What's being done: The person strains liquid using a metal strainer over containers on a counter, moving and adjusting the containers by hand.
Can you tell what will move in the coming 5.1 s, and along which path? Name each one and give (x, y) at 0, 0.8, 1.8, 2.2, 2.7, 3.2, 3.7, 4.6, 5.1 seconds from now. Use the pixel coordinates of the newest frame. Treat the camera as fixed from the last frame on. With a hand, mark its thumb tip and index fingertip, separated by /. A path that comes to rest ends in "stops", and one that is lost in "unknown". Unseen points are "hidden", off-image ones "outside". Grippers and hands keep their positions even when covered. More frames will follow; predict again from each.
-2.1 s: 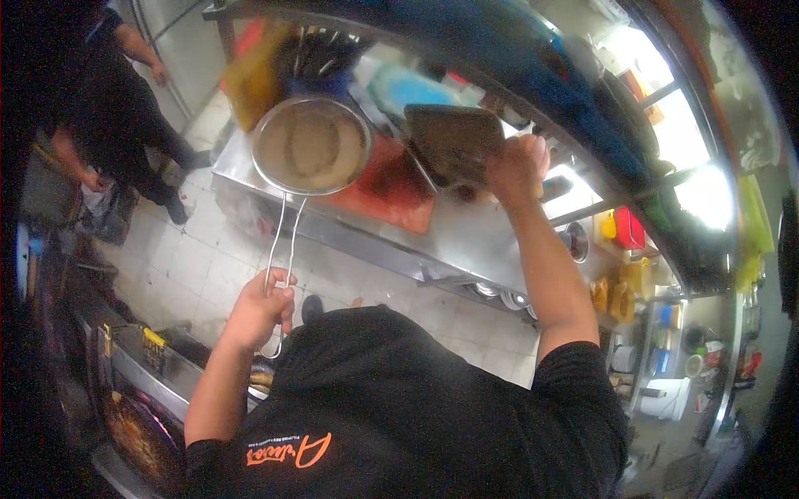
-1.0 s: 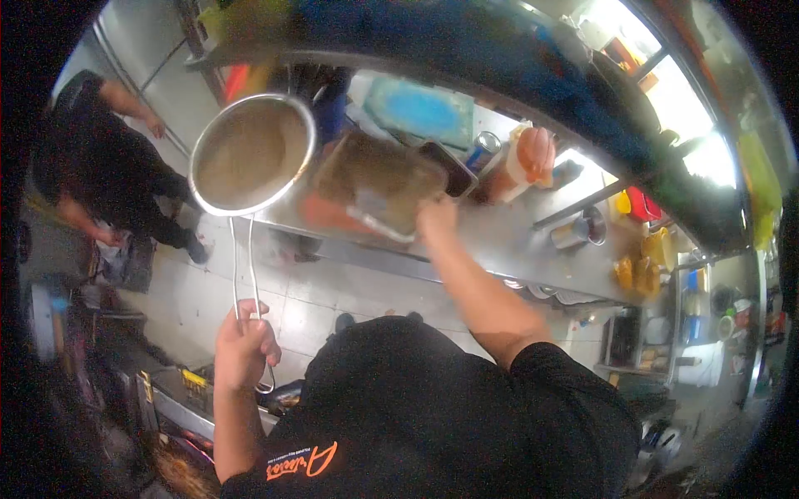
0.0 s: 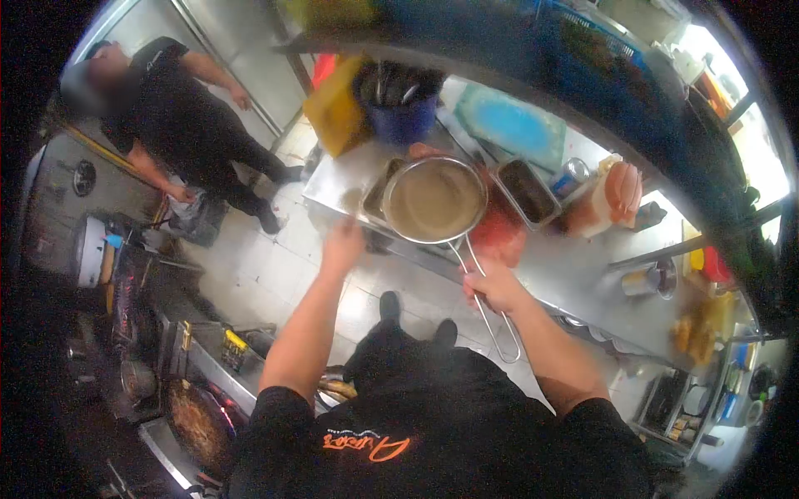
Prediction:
long-handled metal strainer: (434, 201) (442, 206) (434, 206) (437, 204) (427, 205) (436, 194) (443, 189) (436, 190) (445, 180)
large rectangular metal tray: (381, 200) (400, 240) (389, 241) (390, 237) (385, 242) (389, 247) (391, 244) (382, 243) (385, 239)
left hand: (362, 227)/(360, 224) (385, 256)/(386, 256) (396, 248)/(395, 248) (393, 249)/(394, 249) (391, 247)/(392, 247) (391, 246)/(393, 248) (383, 248)/(385, 253) (380, 248)/(382, 251) (382, 244)/(384, 246)

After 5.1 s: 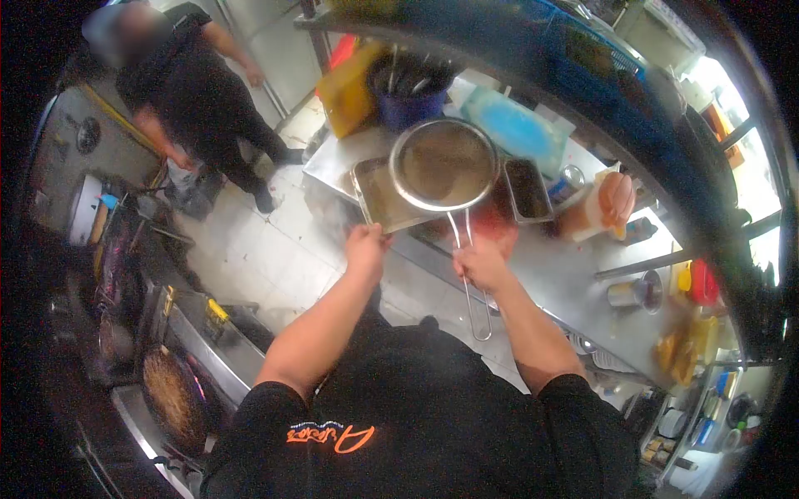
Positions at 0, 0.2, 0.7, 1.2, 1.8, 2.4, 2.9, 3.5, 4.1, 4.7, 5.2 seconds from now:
long-handled metal strainer: (444, 166) (446, 164) (436, 171) (440, 170) (410, 184) (429, 179) (416, 182) (431, 175) (423, 176) (452, 134) (441, 178)
large rectangular metal tray: (386, 196) (386, 194) (377, 197) (380, 197) (357, 205) (376, 202) (366, 207) (378, 198) (370, 198) (407, 191) (386, 205)
left hand: (376, 224)/(377, 226) (377, 223)/(378, 225) (373, 226)/(376, 229) (374, 226)/(376, 230) (372, 228)/(374, 232) (378, 225)/(380, 229) (381, 222)/(383, 225) (379, 224)/(380, 226) (380, 221)/(384, 225) (392, 222)/(393, 225) (396, 229)/(398, 233)
right hand: (455, 255)/(453, 254) (453, 257)/(451, 255) (448, 261)/(448, 261) (450, 257)/(451, 263) (447, 264)/(446, 267) (450, 255)/(447, 258) (449, 259)/(449, 266) (449, 259)/(449, 258) (451, 254)/(452, 265) (477, 241)/(475, 235) (460, 273)/(459, 266)

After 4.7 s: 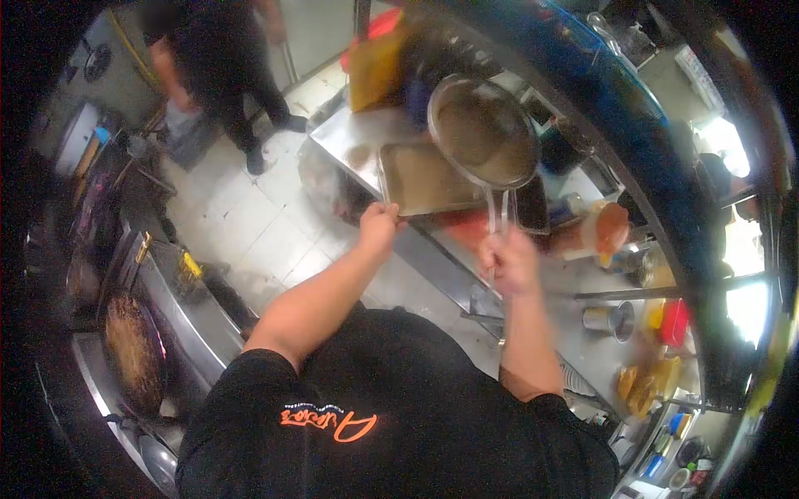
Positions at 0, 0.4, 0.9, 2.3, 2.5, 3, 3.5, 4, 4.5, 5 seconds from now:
long-handled metal strainer: (483, 132) (457, 172) (447, 194) (473, 187) (476, 175) (489, 175) (491, 177) (467, 181) (456, 187) (461, 183)
large rectangular metal tray: (424, 177) (407, 187) hidden (444, 216) stops
left hand: (395, 205)/(396, 209) (396, 214)/(396, 218) (320, 291)/(311, 284) (331, 181)/(338, 185) (370, 136)/(373, 133) (386, 139)/(370, 141) (383, 132)/(384, 129) (389, 133)/(381, 134) (384, 137)/(361, 141) unknown
right hand: (485, 240)/(484, 234) (458, 268)/(457, 261) (447, 283)/(446, 275) (469, 269)/(468, 259) (469, 259)/(467, 250) (470, 260)/(467, 252) (475, 257)/(473, 249) (468, 264)/(465, 255) (460, 270)/(456, 264) (459, 264)/(457, 254)

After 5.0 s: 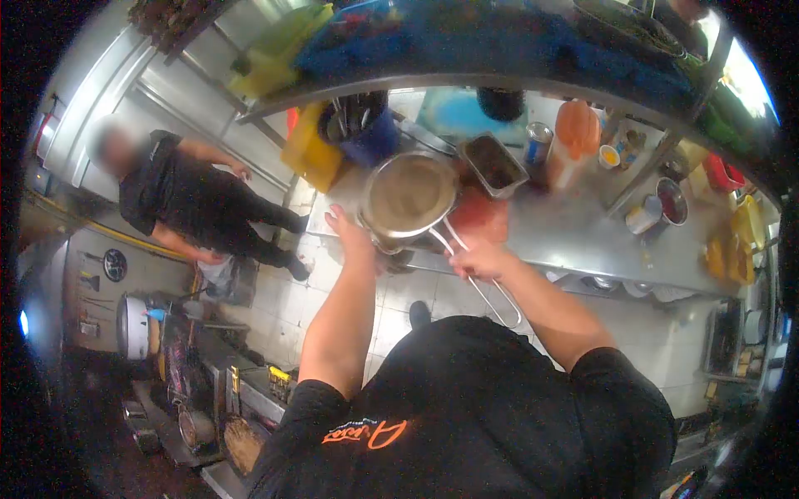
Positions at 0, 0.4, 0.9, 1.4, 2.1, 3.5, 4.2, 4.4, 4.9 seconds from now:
long-handled metal strainer: (409, 196) (408, 199) (404, 206) (423, 183) (405, 198) (424, 184) (413, 187) (422, 185) (414, 183)

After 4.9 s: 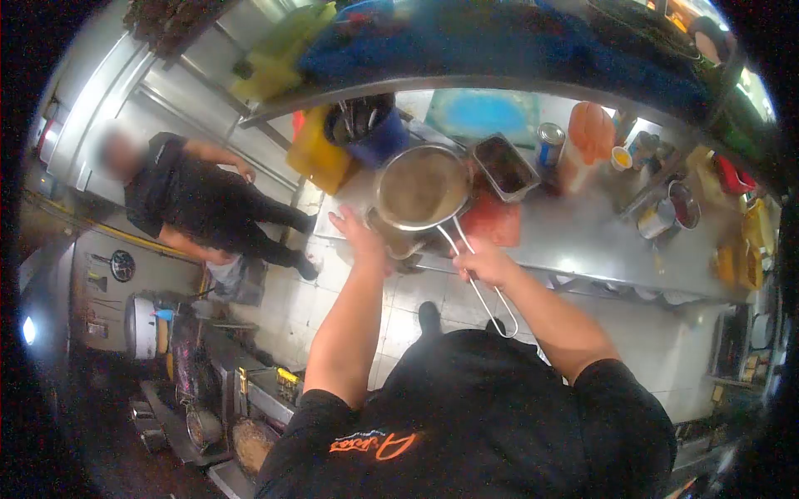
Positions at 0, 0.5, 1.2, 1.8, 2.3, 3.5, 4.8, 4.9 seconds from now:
long-handled metal strainer: (423, 188) (410, 200) (420, 188) (425, 179) (410, 199) (424, 185) (463, 158) (480, 160)
large rectangular metal tray: (398, 236) (398, 236) (398, 236) (398, 236) (398, 236) (398, 236) (409, 218) (412, 213)
left hand: (340, 206)/(338, 214) (340, 206)/(337, 212) (349, 215)/(339, 214) (336, 207)/(330, 211) (346, 207)/(338, 210) (326, 213)/(324, 218) (382, 235)/(378, 242) (377, 231)/(374, 240)
right hand: (453, 265)/(450, 258) (451, 276)/(448, 270) (454, 267)/(452, 262) (459, 258)/(459, 251) (447, 273)/(446, 267) (452, 266)/(450, 259) (501, 251)/(499, 241) (518, 255)/(517, 244)

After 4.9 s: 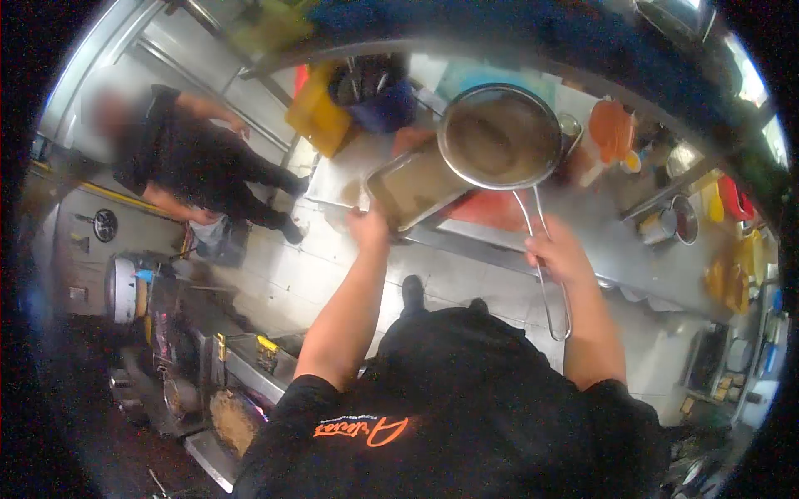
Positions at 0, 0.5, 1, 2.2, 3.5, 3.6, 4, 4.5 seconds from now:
long-handled metal strainer: (499, 138) (561, 150) (625, 195) (601, 211) (587, 213) (587, 213) (574, 203) (438, 163)
large rectangular metal tray: (417, 185) (417, 185) (417, 185) (466, 139) (502, 144) (476, 128) (364, 174) (395, 206)
small deep metal container: (514, 151) (502, 159) (490, 166) (514, 171) stops
left hand: (376, 200)/(371, 209) (520, 178)/(519, 191) (469, 191)/(457, 192) (427, 130)/(417, 128) (463, 156)/(458, 142) (436, 138)/(428, 124) (326, 199)/(328, 199) (371, 205)/(378, 209)
right hand: (528, 241)/(526, 230) (580, 281)/(582, 267) (613, 326)/(618, 308) (595, 334)/(597, 319) (590, 330)/(592, 314) (590, 330)/(592, 316) (584, 325)/(584, 308) (487, 257)/(481, 244)

